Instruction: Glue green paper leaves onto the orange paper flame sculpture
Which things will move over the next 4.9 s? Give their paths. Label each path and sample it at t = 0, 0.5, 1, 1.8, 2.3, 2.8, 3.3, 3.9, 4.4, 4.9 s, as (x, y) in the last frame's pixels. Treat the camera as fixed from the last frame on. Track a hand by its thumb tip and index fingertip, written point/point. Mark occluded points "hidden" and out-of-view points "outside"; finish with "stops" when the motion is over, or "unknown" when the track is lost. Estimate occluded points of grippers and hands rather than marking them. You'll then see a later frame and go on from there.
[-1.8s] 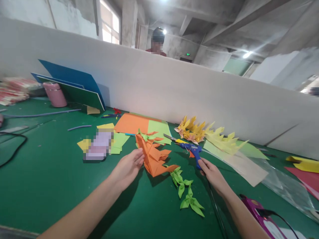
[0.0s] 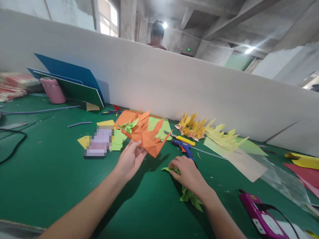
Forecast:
green paper leaf cluster: (172, 171) (166, 151) (155, 146) (153, 147) (152, 148) (152, 148) (152, 148) (150, 150) stops
left hand: (141, 141)/(141, 131) (143, 142)/(142, 136) (154, 151)/(145, 155) (155, 155)/(144, 161) (155, 154)/(151, 154) (156, 156)/(153, 159) (156, 156)/(151, 161) (154, 162)/(146, 161) (155, 161)/(151, 157) (157, 153)/(156, 152)
right hand: (171, 170)/(169, 170) (171, 154)/(168, 157) (160, 150)/(155, 151) (156, 152)/(154, 148) (155, 152)/(153, 149) (155, 153)/(152, 150) (156, 153)/(151, 151) (157, 153)/(150, 150) (156, 152)/(150, 149) (161, 154)/(150, 147)

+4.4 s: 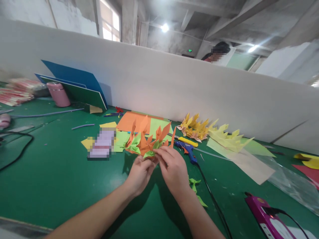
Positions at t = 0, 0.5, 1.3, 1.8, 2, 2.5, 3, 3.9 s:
blue hot glue gun: (187, 148) (187, 148) (187, 148) (187, 148) (187, 148) (189, 148) (199, 135) (203, 142)
orange paper flame sculpture: (149, 140) (148, 139) (149, 138) (152, 141) (153, 141) (153, 140) (153, 140) (162, 145)
green paper leaf cluster: (152, 151) (151, 150) (151, 148) (149, 143) (149, 143) (149, 145) (149, 145) (154, 149)
left hand: (157, 163)/(153, 159) (159, 154)/(158, 154) (157, 150)/(153, 153) (152, 145)/(150, 142) (153, 145)/(151, 143) (154, 146)/(150, 147) (152, 145)/(147, 148) (155, 149)/(151, 151)
right hand: (159, 154)/(152, 151) (163, 155)/(153, 148) (164, 156)/(156, 140) (194, 151)/(200, 147) (194, 155)/(202, 155) (189, 155)/(192, 154) (194, 146)/(197, 144) (186, 151)/(190, 150)

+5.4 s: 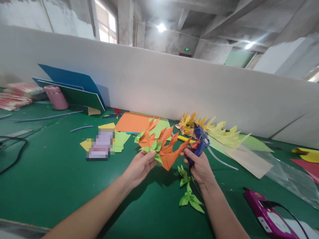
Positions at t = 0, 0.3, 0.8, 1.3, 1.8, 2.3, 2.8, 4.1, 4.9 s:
blue hot glue gun: (199, 139) (200, 139) (202, 142) (181, 148) (176, 151) (174, 151) (176, 151) (177, 149) (187, 147)
orange paper flame sculpture: (161, 146) (158, 146) (149, 140) (148, 140) (148, 140) (147, 139) (147, 138) (145, 136) (145, 136)
green paper leaf cluster: (155, 150) (152, 152) (129, 140) (128, 139) (128, 140) (129, 140) (127, 139) (126, 138) (124, 139)
left hand: (157, 151)/(154, 151) (172, 173)/(172, 155) (155, 148)/(155, 149) (152, 147)/(143, 155) (154, 148)/(148, 150) (156, 149)/(150, 151) (153, 149)/(147, 150) (152, 147)/(147, 144) (151, 146)/(146, 139)
right hand: (184, 149)/(190, 147) (184, 148)/(190, 146) (187, 151)/(189, 146) (176, 155)/(176, 160) (173, 157)/(170, 159) (172, 156)/(172, 160) (173, 156)/(173, 161) (175, 154)/(174, 160) (188, 149)/(192, 154)

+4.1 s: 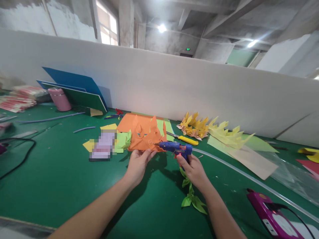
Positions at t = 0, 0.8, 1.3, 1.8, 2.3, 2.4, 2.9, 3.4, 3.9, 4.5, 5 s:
blue hot glue gun: (179, 149) (189, 148) (185, 151) stops
orange paper flame sculpture: (147, 137) (146, 136) (147, 136) (148, 136) (151, 139) (152, 140) (149, 138) (149, 136) (150, 137) (145, 146) (148, 140)
green paper leaf cluster: (128, 139) (126, 140) (127, 140) (128, 140) (133, 141) (134, 142) (130, 142) (129, 139) (130, 138) (125, 151) (130, 144)
green paper leaf cluster: (185, 178) (185, 178) (185, 178) (186, 178) (172, 168) (168, 157) (163, 159) (163, 159) (163, 159) (159, 160) (162, 156)
left hand: (154, 147)/(149, 145) (152, 147)/(148, 139) (153, 147)/(149, 141) (154, 148)/(150, 143) (159, 151)/(155, 145) (160, 152)/(158, 147) (157, 149)/(153, 143) (155, 147)/(152, 143) (154, 145)/(151, 146) (150, 155)/(147, 157) (153, 148)/(150, 151)
right hand: (177, 154)/(176, 160) (190, 149)/(194, 154) (187, 152)/(192, 154) (192, 182)/(184, 177) (177, 169)/(176, 172) (173, 160)/(172, 164) (175, 160)/(177, 159) (165, 162)/(163, 159) (167, 165)/(158, 163) (167, 169)/(158, 168) (170, 167)/(161, 166)

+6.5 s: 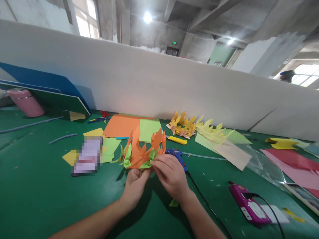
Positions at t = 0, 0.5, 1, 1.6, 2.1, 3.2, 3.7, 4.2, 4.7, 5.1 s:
orange paper flame sculpture: (144, 151) (145, 152) (146, 152) (146, 149) (147, 149) (159, 145) stops
green paper leaf cluster: (127, 157) (127, 158) (127, 158) (124, 155) (125, 156) (140, 156) (141, 158) stops
green paper leaf cluster: (149, 160) (150, 161) (151, 162) (151, 158) (153, 159) (170, 159) (167, 161) stops
left hand: (154, 168)/(155, 167) (155, 166)/(155, 174) (153, 166)/(152, 171) (152, 160)/(152, 158) (154, 162)/(152, 162) (139, 154)/(147, 159) (144, 155)/(145, 150) stops
right hand: (156, 166)/(149, 164) (155, 167)/(150, 165) (155, 168)/(149, 164) (165, 161)/(165, 167) (156, 165)/(152, 162) (169, 158)/(166, 154) (166, 160)/(166, 153) stops

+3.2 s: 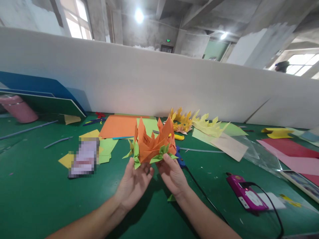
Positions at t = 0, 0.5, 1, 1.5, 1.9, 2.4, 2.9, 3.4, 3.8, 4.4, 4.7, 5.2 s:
left hand: (133, 153)/(142, 157) (139, 153)/(141, 148) (141, 153)/(143, 147) (140, 154)/(142, 147) (141, 154)/(142, 147) (141, 154)/(143, 147) (141, 154)/(142, 145) (141, 154)/(142, 145) (141, 154)/(142, 145) (141, 154)/(140, 143) stops

